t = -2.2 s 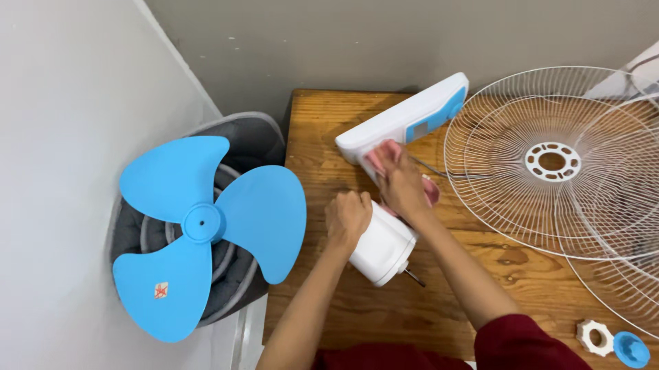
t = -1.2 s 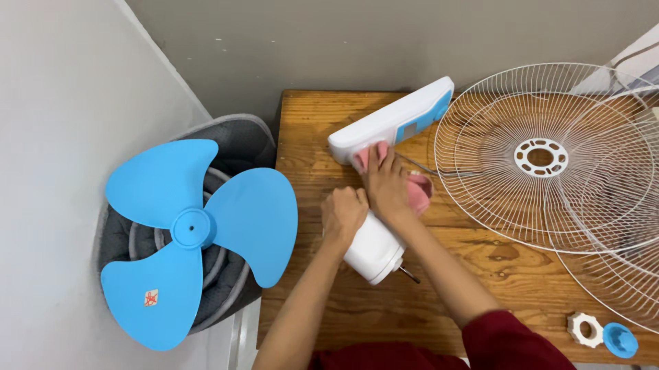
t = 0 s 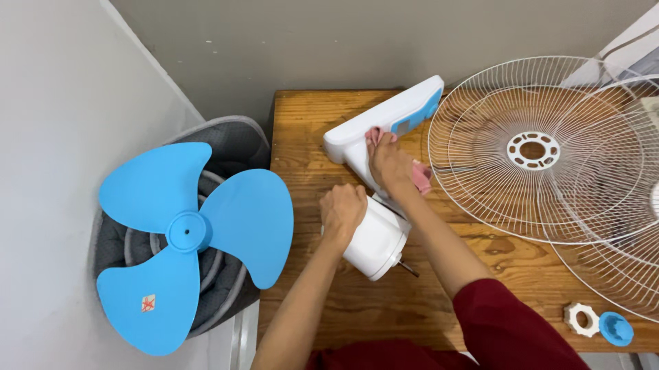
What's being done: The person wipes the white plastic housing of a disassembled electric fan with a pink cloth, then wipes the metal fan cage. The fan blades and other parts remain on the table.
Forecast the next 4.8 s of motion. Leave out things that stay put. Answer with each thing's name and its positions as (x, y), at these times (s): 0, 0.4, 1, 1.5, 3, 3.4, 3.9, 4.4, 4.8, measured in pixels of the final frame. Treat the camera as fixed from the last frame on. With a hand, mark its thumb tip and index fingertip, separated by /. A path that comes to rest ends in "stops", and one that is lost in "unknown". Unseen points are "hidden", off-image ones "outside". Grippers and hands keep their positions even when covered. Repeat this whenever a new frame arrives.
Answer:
pink cloth: (404, 165) (398, 179) (397, 163) (382, 180) (374, 147) (380, 137) (380, 148) (400, 120) (387, 128)
white fan body with motor and base: (371, 177) (372, 177) (373, 181) (374, 180) (381, 195) stops
left hand: (358, 184)/(350, 199) (356, 185)/(351, 200) (359, 188)/(351, 201) (360, 192)/(350, 203) (369, 183)/(329, 150) (371, 182)/(323, 151) stops
right hand: (367, 140)/(386, 139) (385, 158)/(390, 155) (360, 187)/(343, 164) (381, 201)/(368, 183) (353, 163)/(348, 140) (370, 154)/(362, 140) (347, 158)/(343, 135) (387, 121)/(377, 120) (377, 136)/(373, 126)

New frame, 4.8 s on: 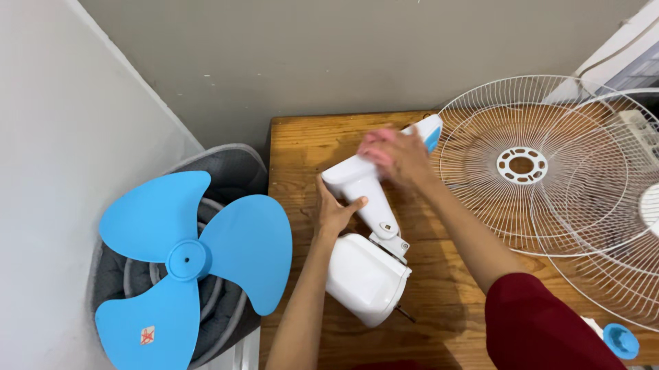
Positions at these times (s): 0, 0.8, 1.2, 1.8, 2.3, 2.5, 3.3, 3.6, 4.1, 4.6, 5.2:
pink cloth: (382, 148) (395, 142) (365, 165) (361, 175) (369, 169) (365, 170) (361, 177) (375, 178) (359, 180) (392, 161) (393, 148)
left hand: (367, 200)/(319, 170) (366, 200)/(319, 171) (364, 203)/(321, 170) (363, 203)/(345, 193) (360, 208)/(358, 210) (361, 223)/(354, 230) (351, 221)/(345, 225) (343, 222)/(336, 226) (347, 220)/(342, 227) (345, 201)/(318, 183) (364, 178)/(340, 152)
right hand: (373, 156)/(368, 147) (384, 142)/(377, 136) (345, 179)/(335, 159) (344, 186)/(334, 165) (333, 184)/(325, 174) (327, 181)/(320, 166) (326, 183)/(323, 167) (356, 201)/(343, 190) (322, 186)/(320, 170) (380, 160)/(374, 149) (382, 144)/(374, 136)

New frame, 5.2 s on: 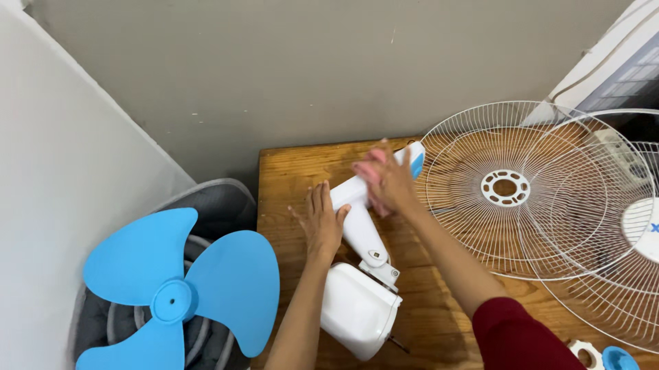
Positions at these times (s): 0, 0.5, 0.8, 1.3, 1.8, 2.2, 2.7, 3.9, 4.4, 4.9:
pink cloth: (376, 177) (364, 174) (400, 157) (368, 172) (377, 166) (400, 158) (402, 158) (378, 166) (376, 160) (363, 171)
white fan body with motor and base: (366, 238) (364, 232) (365, 234) (367, 234) (364, 234) (365, 233) (361, 230) (353, 232) stops
left hand: (349, 207)/(324, 183) (348, 205)/(326, 181) (347, 206)/(325, 182) (346, 205)/(327, 184) (345, 204)/(326, 185) (345, 204)/(325, 186) (338, 203)/(318, 188) (345, 187)/(321, 184) (345, 188)/(319, 165) (343, 192)/(328, 164)
right hand: (365, 174)/(356, 166) (352, 182)/(345, 166) (394, 146)/(387, 130) (357, 175)/(351, 164) (368, 163)/(363, 156) (398, 149)/(401, 131) (405, 128)/(407, 119) (380, 138)/(377, 131) (381, 134)/(376, 131) (364, 155)/(378, 142)

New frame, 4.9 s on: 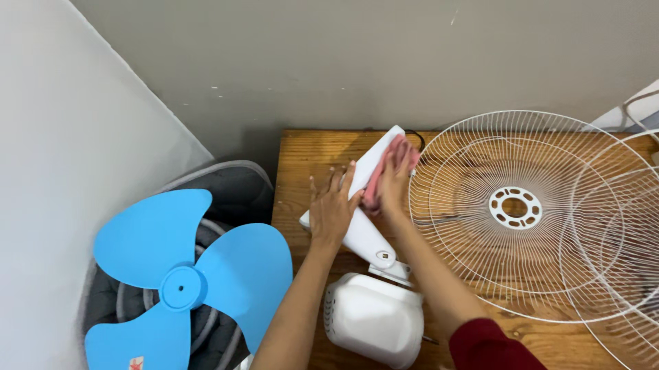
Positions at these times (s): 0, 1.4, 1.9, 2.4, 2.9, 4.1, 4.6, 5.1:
pink cloth: (387, 171) (387, 159) (377, 190) (388, 180) (397, 150) (402, 166) (370, 162) (364, 165)
left hand: (362, 194)/(350, 162) (363, 193)/(344, 166) (354, 193)/(344, 168) (353, 195)/(343, 170) (353, 193)/(342, 168) (355, 193)/(345, 170) (351, 197)/(343, 170) (349, 195)/(330, 172)
right hand: (390, 154)/(407, 141) (379, 148)/(374, 138) (380, 184)/(375, 183) (390, 169)/(395, 165) (401, 140)/(412, 129) (417, 132)/(401, 136) (368, 160)/(375, 138) (357, 174)/(349, 157)

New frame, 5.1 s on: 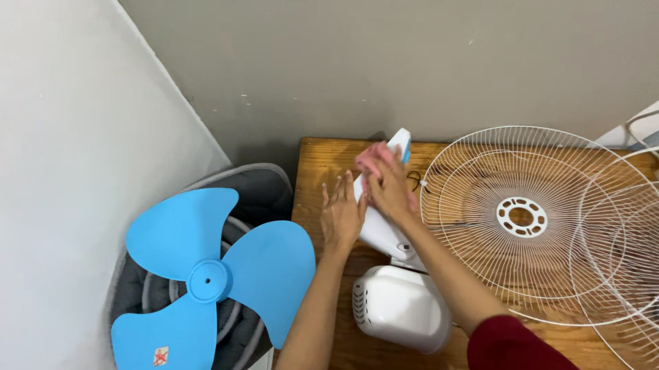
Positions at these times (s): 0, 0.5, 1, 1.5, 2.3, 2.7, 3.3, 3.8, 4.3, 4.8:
pink cloth: (379, 166) (377, 168) (371, 175) (377, 240) (365, 230) (386, 214) (392, 222) (389, 218) (408, 236) (393, 233)
left hand: (365, 194)/(347, 172) (350, 192)/(341, 169) (340, 196)/(335, 176) (338, 192)/(336, 176) (338, 192)/(337, 178) (340, 191)/(340, 179) (342, 193)/(342, 181) (342, 195)/(343, 182) (339, 194)/(338, 184) (337, 196)/(338, 185)
right hand: (372, 175)/(365, 158) (371, 158)/(362, 156) (362, 169)/(371, 145) (387, 265)/(360, 255) (380, 254)/(356, 241) (372, 225)/(377, 199) (379, 208)/(383, 196) (379, 204)/(382, 199) (388, 211)/(385, 216) (383, 257)/(386, 220)

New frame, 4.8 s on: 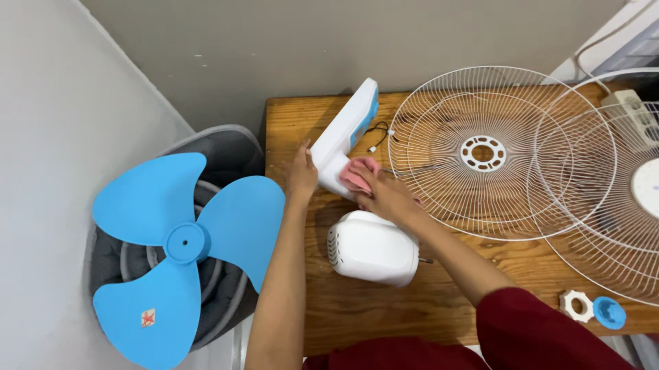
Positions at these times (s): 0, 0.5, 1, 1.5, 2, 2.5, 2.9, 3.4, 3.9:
pink cloth: (362, 176) (371, 177) (416, 219) (419, 250) (406, 250) (398, 246) (400, 248) (562, 272) (540, 252)
white fan body with motor and base: (350, 187) (351, 183) (354, 192) (351, 178) (346, 178) (348, 169) stops
left hand: (308, 150)/(308, 140) (331, 156)/(307, 133) (335, 173)/(308, 146) (358, 209)/(339, 194) (351, 210)/(336, 200) (346, 197)/(332, 188) (352, 204)/(347, 190) (467, 242)/(460, 213) (479, 257)/(495, 241)
right hand: (356, 199)/(356, 164) (347, 167)/(356, 176) (409, 212)/(403, 202) (410, 245)/(417, 217) (389, 246)/(396, 224) (383, 236)/(392, 215) (401, 230)/(406, 216) (587, 248)/(611, 250) (550, 226)/(548, 227)

